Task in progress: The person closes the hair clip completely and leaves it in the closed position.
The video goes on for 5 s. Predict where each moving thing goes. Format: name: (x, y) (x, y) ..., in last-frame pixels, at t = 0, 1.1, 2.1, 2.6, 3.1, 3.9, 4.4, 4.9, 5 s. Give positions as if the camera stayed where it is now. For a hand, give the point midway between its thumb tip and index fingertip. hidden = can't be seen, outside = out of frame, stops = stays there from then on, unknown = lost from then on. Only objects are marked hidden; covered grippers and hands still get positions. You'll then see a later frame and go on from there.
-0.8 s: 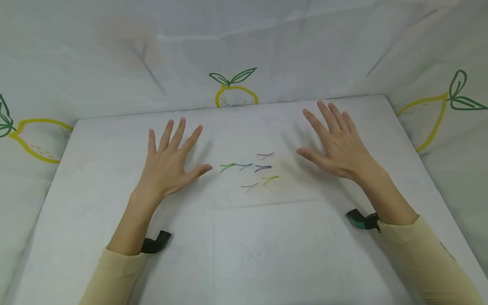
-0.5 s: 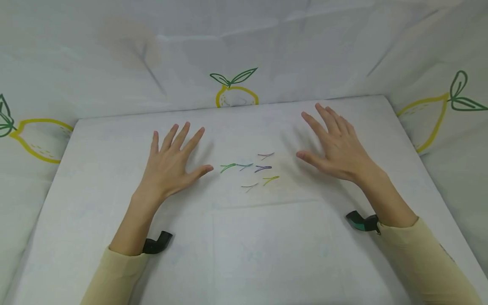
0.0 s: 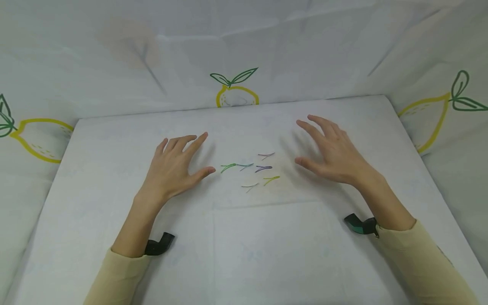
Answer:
left hand: (215, 152) (234, 169) (250, 180) (258, 183) (263, 184) (268, 185) stops
right hand: (304, 142) (293, 161) (284, 173) (284, 176) (283, 177) stops

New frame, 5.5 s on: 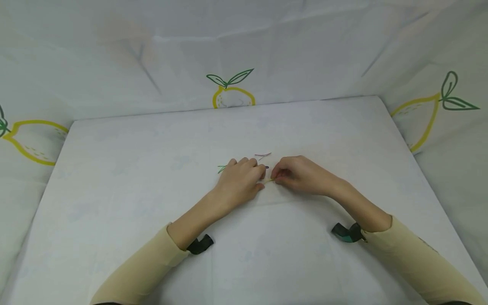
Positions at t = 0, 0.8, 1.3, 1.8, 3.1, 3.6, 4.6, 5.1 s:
yellow snap hair clip: (268, 181) (272, 167) (272, 169) (273, 169) (272, 168) (271, 170) (270, 176) (270, 178)
left hand: (267, 184) (270, 171) (270, 172) (269, 172) (269, 171) (268, 174) (267, 180) (266, 181)
right hand: (282, 180) (284, 168) (284, 169) (284, 170) (285, 169) (285, 172) (283, 179) (282, 180)

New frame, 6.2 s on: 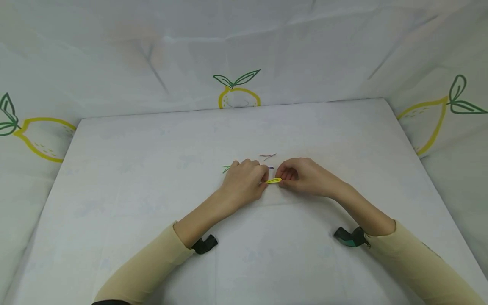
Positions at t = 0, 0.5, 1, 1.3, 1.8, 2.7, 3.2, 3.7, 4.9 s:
left hand: (270, 185) (270, 185) (269, 185) (266, 185) (260, 186) (252, 191) (250, 185) (250, 180) (254, 183)
right hand: (286, 183) (285, 183) (282, 182) (278, 182) (271, 182) (266, 186) (267, 182) (260, 179) (260, 179)

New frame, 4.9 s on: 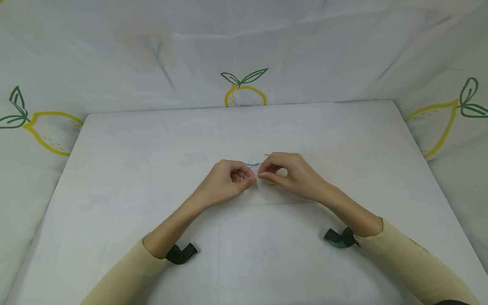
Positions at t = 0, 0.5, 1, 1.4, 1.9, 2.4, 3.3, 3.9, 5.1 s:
white snap hair clip: (257, 177) (258, 175) (256, 175) (255, 176) (254, 179) (252, 180) (251, 185) stops
left hand: (259, 182) (257, 182) (256, 182) (255, 182) (252, 184) (249, 186) (247, 190) (247, 191) (242, 184)
right hand: (266, 178) (265, 178) (267, 177) (265, 178) (265, 180) (262, 183) (262, 186) (262, 188) (257, 180)

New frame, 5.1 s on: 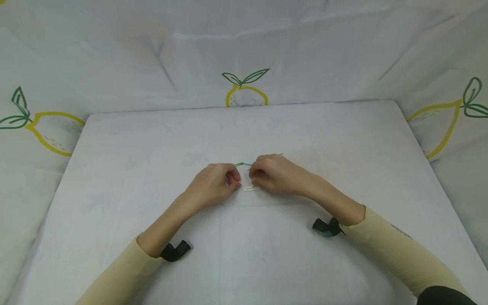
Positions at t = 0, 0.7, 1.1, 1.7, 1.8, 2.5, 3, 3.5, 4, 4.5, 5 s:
left hand: (243, 184) (232, 170) (233, 169) (235, 169) (235, 170) (235, 170) (237, 170) (240, 169) stops
right hand: (259, 180) (251, 168) (249, 166) (246, 166) (246, 166) (247, 164) (249, 163) (253, 163) stops

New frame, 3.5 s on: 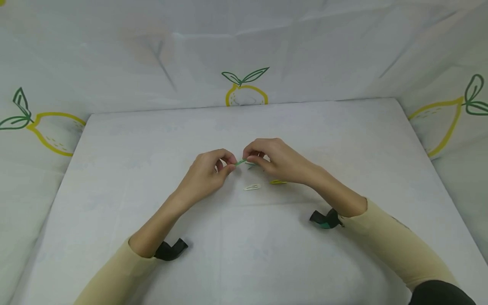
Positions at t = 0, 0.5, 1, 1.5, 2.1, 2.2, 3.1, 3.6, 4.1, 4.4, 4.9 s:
green snap hair clip: (241, 162) (242, 163) (242, 165) (243, 163) (243, 163) (246, 162) (246, 163) (248, 166) (249, 173) stops
left hand: (240, 168) (242, 168) (240, 169) (241, 166) (243, 166) (243, 166) (244, 167) (244, 171) (245, 177) stops
right hand: (253, 162) (254, 163) (253, 165) (254, 163) (256, 163) (256, 163) (259, 164) (262, 169) (262, 174) stops

